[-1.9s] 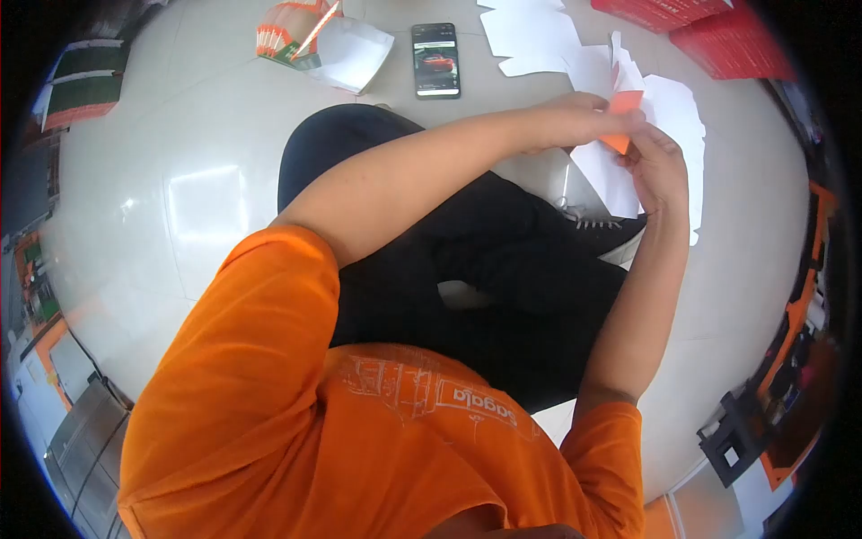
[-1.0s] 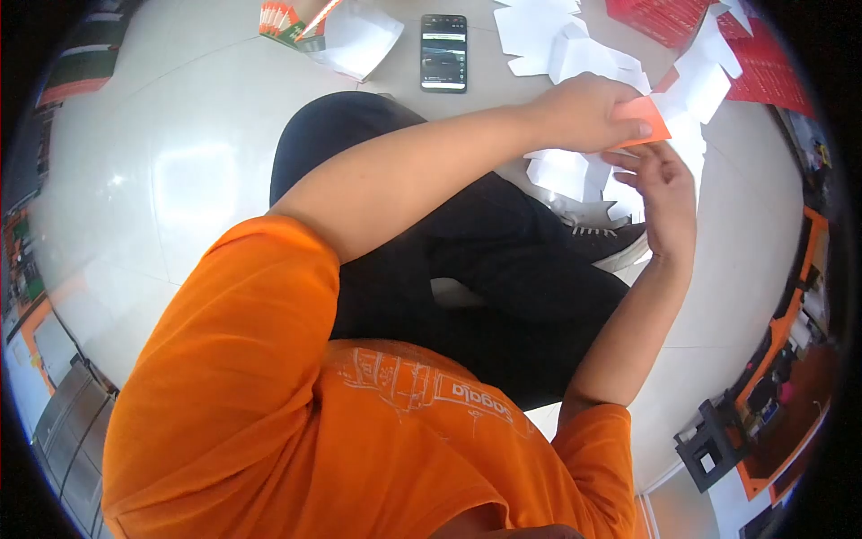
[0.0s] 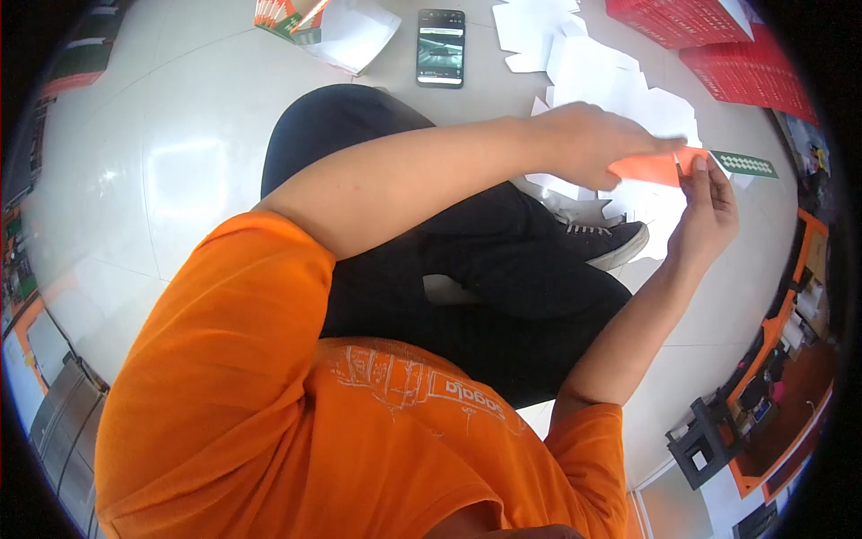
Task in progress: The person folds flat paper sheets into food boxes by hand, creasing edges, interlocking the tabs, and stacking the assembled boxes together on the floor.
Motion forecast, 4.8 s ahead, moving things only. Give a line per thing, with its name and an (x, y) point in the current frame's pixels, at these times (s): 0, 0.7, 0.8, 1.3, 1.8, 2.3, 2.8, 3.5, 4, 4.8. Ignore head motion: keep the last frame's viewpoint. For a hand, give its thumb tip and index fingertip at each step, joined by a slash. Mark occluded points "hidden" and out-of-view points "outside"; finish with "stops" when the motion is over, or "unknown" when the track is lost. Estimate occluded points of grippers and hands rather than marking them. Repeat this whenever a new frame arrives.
orange, green and white paper food box: (692, 164) (680, 184) (675, 182) (687, 179) (691, 170) (708, 176) (671, 64) (701, 136) (699, 139) (698, 142)
left hand: (620, 182)/(667, 143) (656, 137)/(654, 116) (649, 130)/(647, 115) (646, 127)/(643, 115) (652, 127)/(650, 116) (648, 150)/(663, 124) (637, 85)/(617, 52) (654, 138)/(633, 118) (652, 127)/(639, 109) (652, 108)/(643, 103)
right hand: (699, 159)/(701, 157) (652, 139)/(657, 125) (642, 146)/(651, 136) (653, 127)/(657, 120) (660, 132)/(663, 121) (659, 128)/(651, 127) (605, 130)/(613, 123) (670, 135)/(654, 122) (651, 134)/(639, 130) (650, 130)/(636, 126)

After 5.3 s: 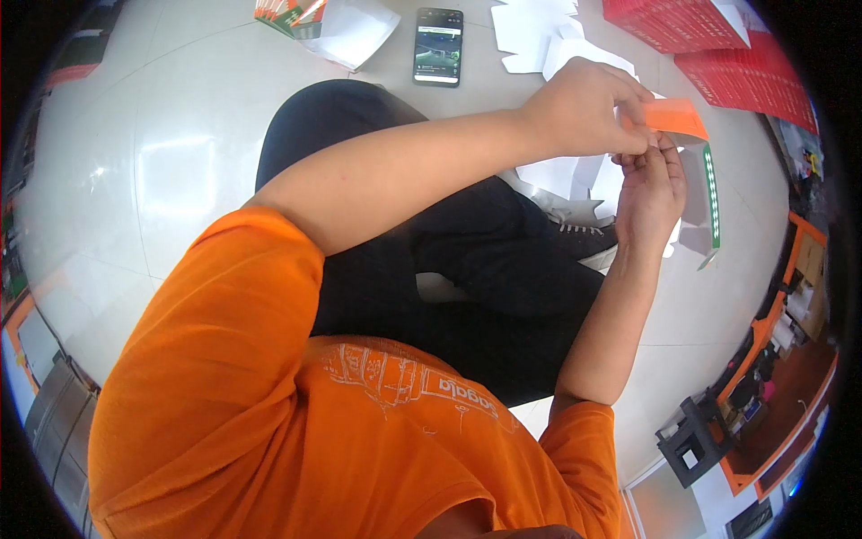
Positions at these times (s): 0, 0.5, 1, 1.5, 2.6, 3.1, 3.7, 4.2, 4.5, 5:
orange, green and white paper food box: (687, 155) (695, 153) (698, 161) (698, 161) (705, 173) (707, 208) (634, 147) (618, 173) (613, 180) (597, 200)
left hand: (642, 138)/(639, 124) (638, 112)/(639, 104) (647, 118)/(648, 110) (643, 108)/(639, 96) (645, 116)/(643, 110) (654, 163)/(664, 142) (646, 131)/(634, 84) (636, 161)/(645, 126) (645, 145)/(643, 119) (633, 107)/(635, 96)
right hand: (652, 133)/(640, 125) (642, 129)/(634, 121) (649, 134)/(643, 125) (633, 127)/(631, 121) (649, 135)/(645, 126) (664, 136)/(652, 133) (661, 142)/(660, 138) (668, 152)/(667, 143) (654, 137)/(650, 133) (651, 135)/(645, 128)

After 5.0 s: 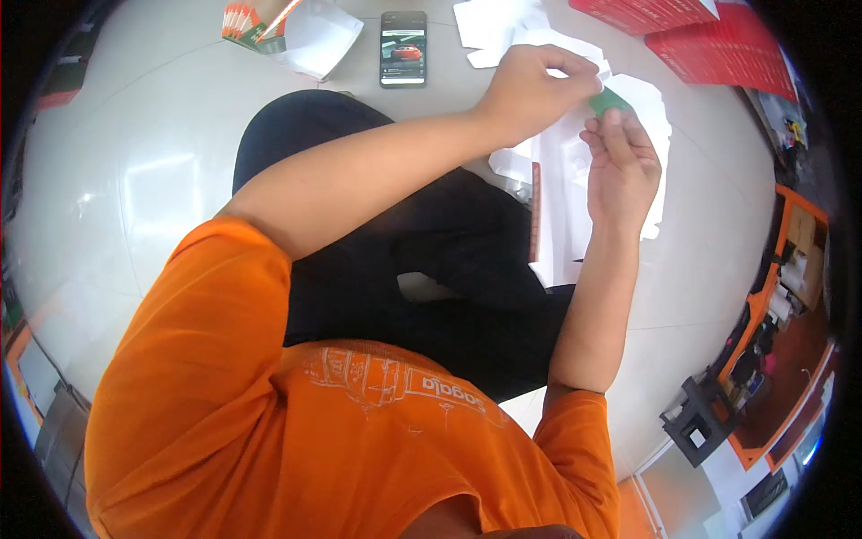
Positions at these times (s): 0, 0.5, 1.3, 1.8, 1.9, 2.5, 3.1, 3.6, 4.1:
orange, green and white paper food box: (566, 182) (559, 174) (576, 154) (575, 139) (573, 138) (576, 109) (585, 102) (596, 146) (626, 144)
left hand: (592, 86)/(595, 75) (597, 91)/(600, 83) (598, 113)/(615, 92) (598, 98)/(593, 67) (596, 104)/(591, 75) (600, 86)/(587, 48) (600, 58)/(594, 25) (597, 128)/(583, 88) (622, 104)/(612, 93)
right hand: (613, 112)/(608, 106) (611, 109)/(608, 104) (626, 108)/(618, 96) (584, 108)/(577, 110) (553, 117)/(558, 119) (548, 118)/(548, 112) (569, 111)/(563, 108) (598, 116)/(591, 112) (616, 118)/(608, 113)

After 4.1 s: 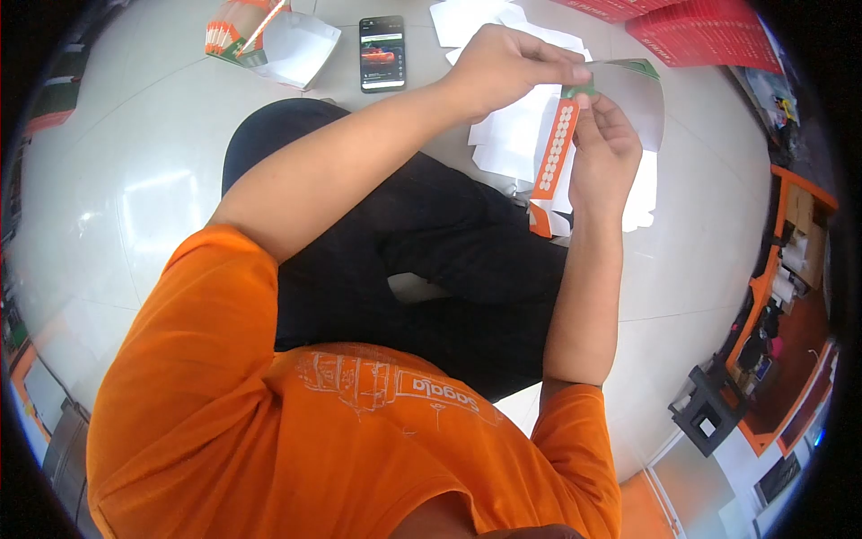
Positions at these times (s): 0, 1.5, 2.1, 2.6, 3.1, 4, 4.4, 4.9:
orange, green and white paper food box: (593, 121) (601, 152) (520, 139) (511, 162) (539, 123) (540, 135) (533, 130) (532, 133)
left hand: (583, 81)/(575, 73) (538, 182)/(602, 72) (569, 81)/(541, 88) (562, 133)/(560, 109) (555, 110)/(579, 70) (568, 93)/(575, 73) (566, 82)/(574, 70) (563, 86)/(571, 72)
right hand: (580, 96)/(574, 93) (611, 109)/(594, 92) (586, 98)/(584, 87) (595, 116)/(599, 117) (603, 98)/(605, 112) (586, 89)/(584, 88) (579, 89)/(578, 86) (570, 88)/(575, 81)

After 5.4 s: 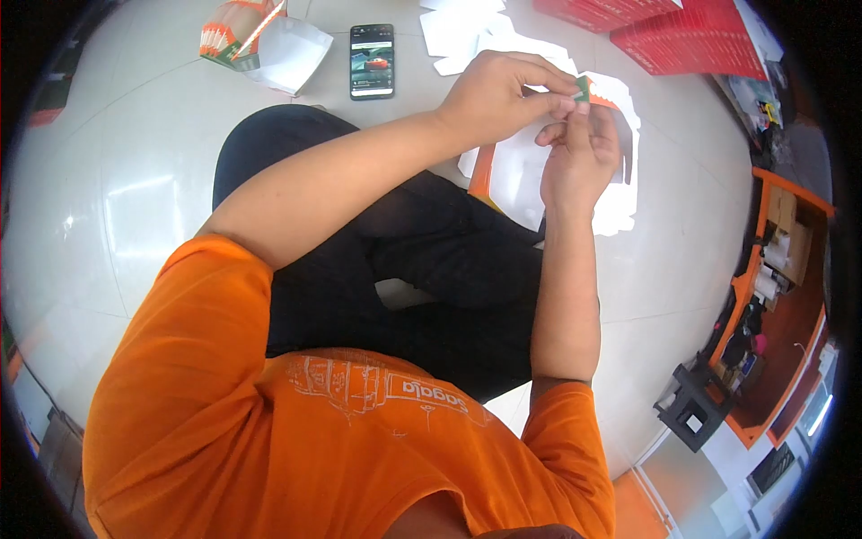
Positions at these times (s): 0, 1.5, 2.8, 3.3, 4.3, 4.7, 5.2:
orange, green and white paper food box: (532, 148) (539, 169) (539, 142) (534, 141) (533, 144) (543, 118) (535, 109)
left hand: (566, 106)/(573, 93) (575, 130)/(554, 65) (570, 81)/(568, 71) (559, 100)/(561, 92) (557, 104)/(558, 99) (565, 87)/(566, 66) (578, 125)/(572, 94)
right hand: (583, 103)/(574, 90) (589, 115)/(616, 101) (592, 112)/(601, 103) (595, 107)/(594, 102) (578, 109)/(581, 101) (574, 108)/(581, 97) (574, 115)/(595, 93)

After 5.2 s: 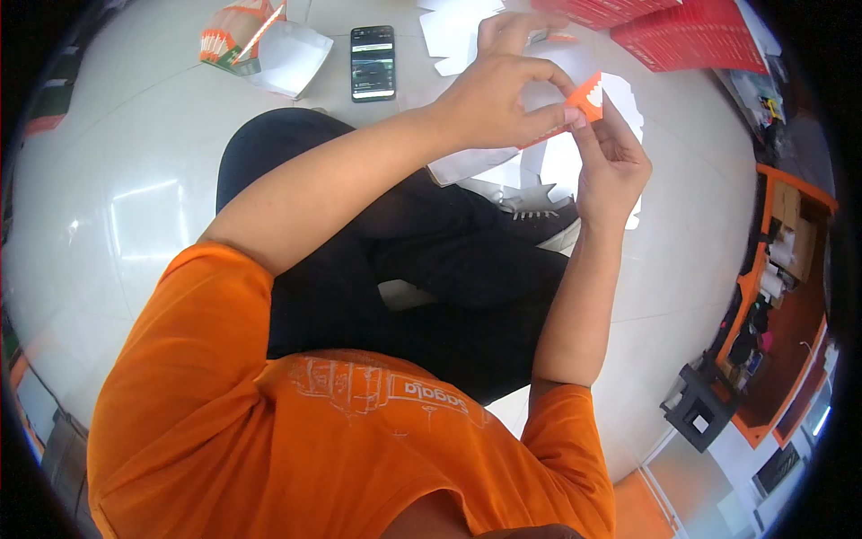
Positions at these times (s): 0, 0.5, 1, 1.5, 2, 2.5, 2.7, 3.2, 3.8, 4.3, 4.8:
orange, green and white paper food box: (532, 108) (534, 95) (525, 120) (531, 121) (513, 165) (508, 171) (491, 122) (475, 98) (269, 45) (263, 47) (275, 47)
left hand: (575, 123)/(569, 92) (575, 109)/(563, 90) (566, 93)/(554, 81) (564, 102)/(554, 87) (566, 83)/(549, 71) (566, 78)/(533, 78) (539, 43)/(509, 42) (463, 22)/outside (212, 40)/(203, 27) (203, 36)/(202, 29) (206, 53)/(194, 40)
right hand: (572, 113)/(593, 90) (572, 117)/(580, 97) (568, 116)/(577, 97) (575, 110)/(582, 99) (617, 113)/(592, 114) (592, 105)/(586, 104) (480, 168)/(543, 106) (453, 152)/(509, 78) (283, 87)/(303, 6) (283, 90)/(304, 13) (273, 87)/(313, 15)

